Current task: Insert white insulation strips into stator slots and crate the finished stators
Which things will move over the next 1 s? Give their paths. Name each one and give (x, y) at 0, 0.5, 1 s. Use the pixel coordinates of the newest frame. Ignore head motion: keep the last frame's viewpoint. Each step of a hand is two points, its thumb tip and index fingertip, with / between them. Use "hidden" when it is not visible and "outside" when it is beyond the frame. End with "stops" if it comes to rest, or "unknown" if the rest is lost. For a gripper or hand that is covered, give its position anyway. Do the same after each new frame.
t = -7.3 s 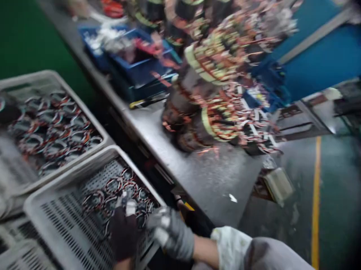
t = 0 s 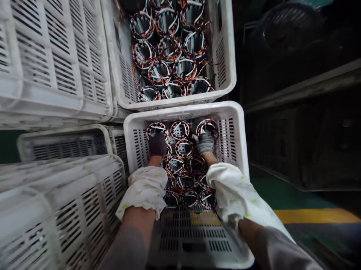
left hand: (162, 141)/(162, 137) (174, 162)/(170, 157) outside
right hand: (190, 135)/(195, 132) (189, 226)/(185, 212) unknown

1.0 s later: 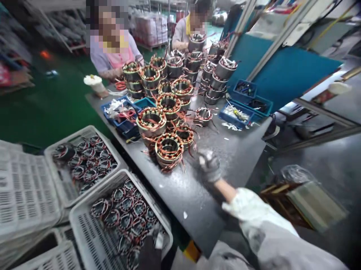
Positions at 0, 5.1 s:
left hand: (158, 238)/(159, 238) (202, 154)/(196, 149)
right hand: (197, 158)/(192, 154) (200, 99)/(201, 96)

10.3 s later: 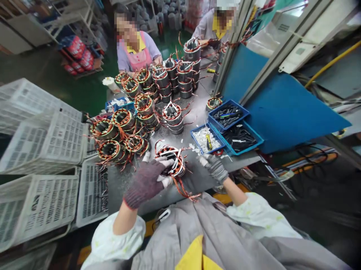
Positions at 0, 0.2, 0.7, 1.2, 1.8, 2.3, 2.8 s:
stator with white sleeves and long copper leads: (170, 163) (179, 163) (181, 159) (176, 161) (174, 162) (170, 161) (171, 162)
left hand: (171, 174)/(175, 164) (182, 154)/(180, 151) (173, 148)/(170, 142) (162, 157)/(162, 151) (167, 155)/(166, 151) (169, 153)/(168, 149) (169, 155)/(166, 153)
right hand: (199, 158)/(196, 159) (197, 157)/(195, 159) (236, 138)/(236, 138) unknown

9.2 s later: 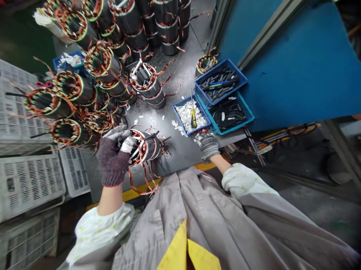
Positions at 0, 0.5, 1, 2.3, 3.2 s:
stator with white sleeves and long copper leads: hidden (141, 148) (143, 148) (140, 149) (128, 155)

